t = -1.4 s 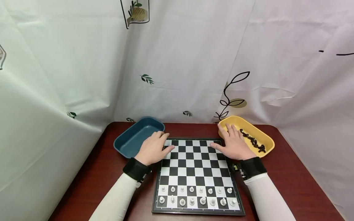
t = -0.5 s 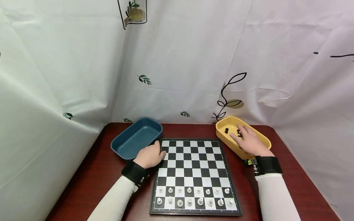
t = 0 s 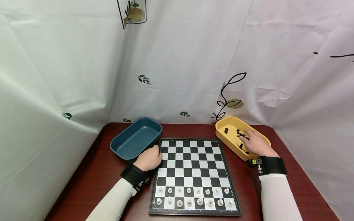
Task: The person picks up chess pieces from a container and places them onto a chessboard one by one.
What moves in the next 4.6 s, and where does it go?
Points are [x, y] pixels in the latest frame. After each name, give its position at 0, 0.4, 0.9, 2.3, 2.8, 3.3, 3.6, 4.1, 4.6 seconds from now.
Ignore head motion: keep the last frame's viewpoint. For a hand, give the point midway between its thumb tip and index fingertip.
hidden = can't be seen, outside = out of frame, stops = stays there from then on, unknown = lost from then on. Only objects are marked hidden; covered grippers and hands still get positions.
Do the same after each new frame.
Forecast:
tall black chess piece: hidden hidden hidden [241, 137] [238, 133] [228, 131] [219, 133] [209, 137] [206, 138]
right hand: [245, 135] [243, 142] [242, 146] [242, 141] [239, 135] [229, 134] [219, 136] [208, 139] [206, 140]

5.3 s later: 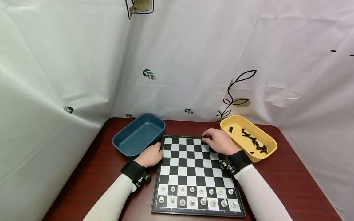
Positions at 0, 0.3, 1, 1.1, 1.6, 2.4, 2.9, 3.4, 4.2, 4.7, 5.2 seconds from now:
tall black chess piece: [205, 137] [201, 137] [198, 139] [198, 139] [197, 140] stops
right hand: [204, 138] [201, 139] [197, 140] [197, 140] [197, 141] [210, 137] [227, 131] [245, 131] [254, 138] [259, 132] [259, 131]

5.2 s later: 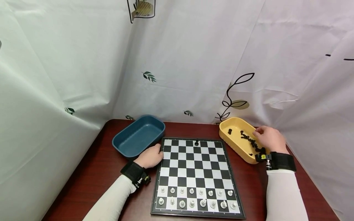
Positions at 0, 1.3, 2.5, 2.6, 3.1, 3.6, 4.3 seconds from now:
right hand: [258, 133] [254, 152] stops

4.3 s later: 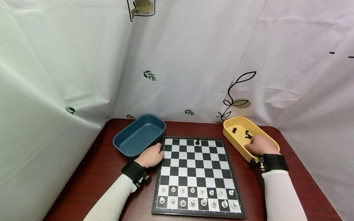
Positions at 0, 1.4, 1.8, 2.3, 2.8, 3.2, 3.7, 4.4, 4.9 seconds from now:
black chess pawn: hidden hidden hidden [255, 137] [250, 134] [244, 130] [226, 126] [195, 133] [180, 139]
right hand: [252, 150] [258, 146] [258, 145] [262, 143] [255, 137] [246, 132] [226, 128] [195, 134] [180, 141]

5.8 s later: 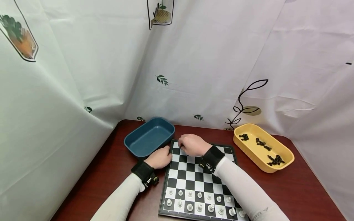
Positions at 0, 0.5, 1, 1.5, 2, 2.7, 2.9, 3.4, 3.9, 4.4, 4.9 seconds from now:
black chess pawn: [181, 145] [177, 148] stops
right hand: [181, 148] [178, 150] [176, 152] [176, 152] [184, 146] [215, 137] [225, 136] [240, 135] [257, 133] [267, 134] [272, 135]

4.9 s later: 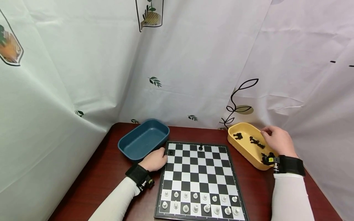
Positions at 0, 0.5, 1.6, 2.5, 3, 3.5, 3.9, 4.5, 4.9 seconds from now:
yellow plastic tray: [256, 145] [256, 145] [254, 147] [252, 151] stops
right hand: [265, 133] [263, 134] [248, 145] [238, 149] [237, 152] [238, 149] [236, 143] stops

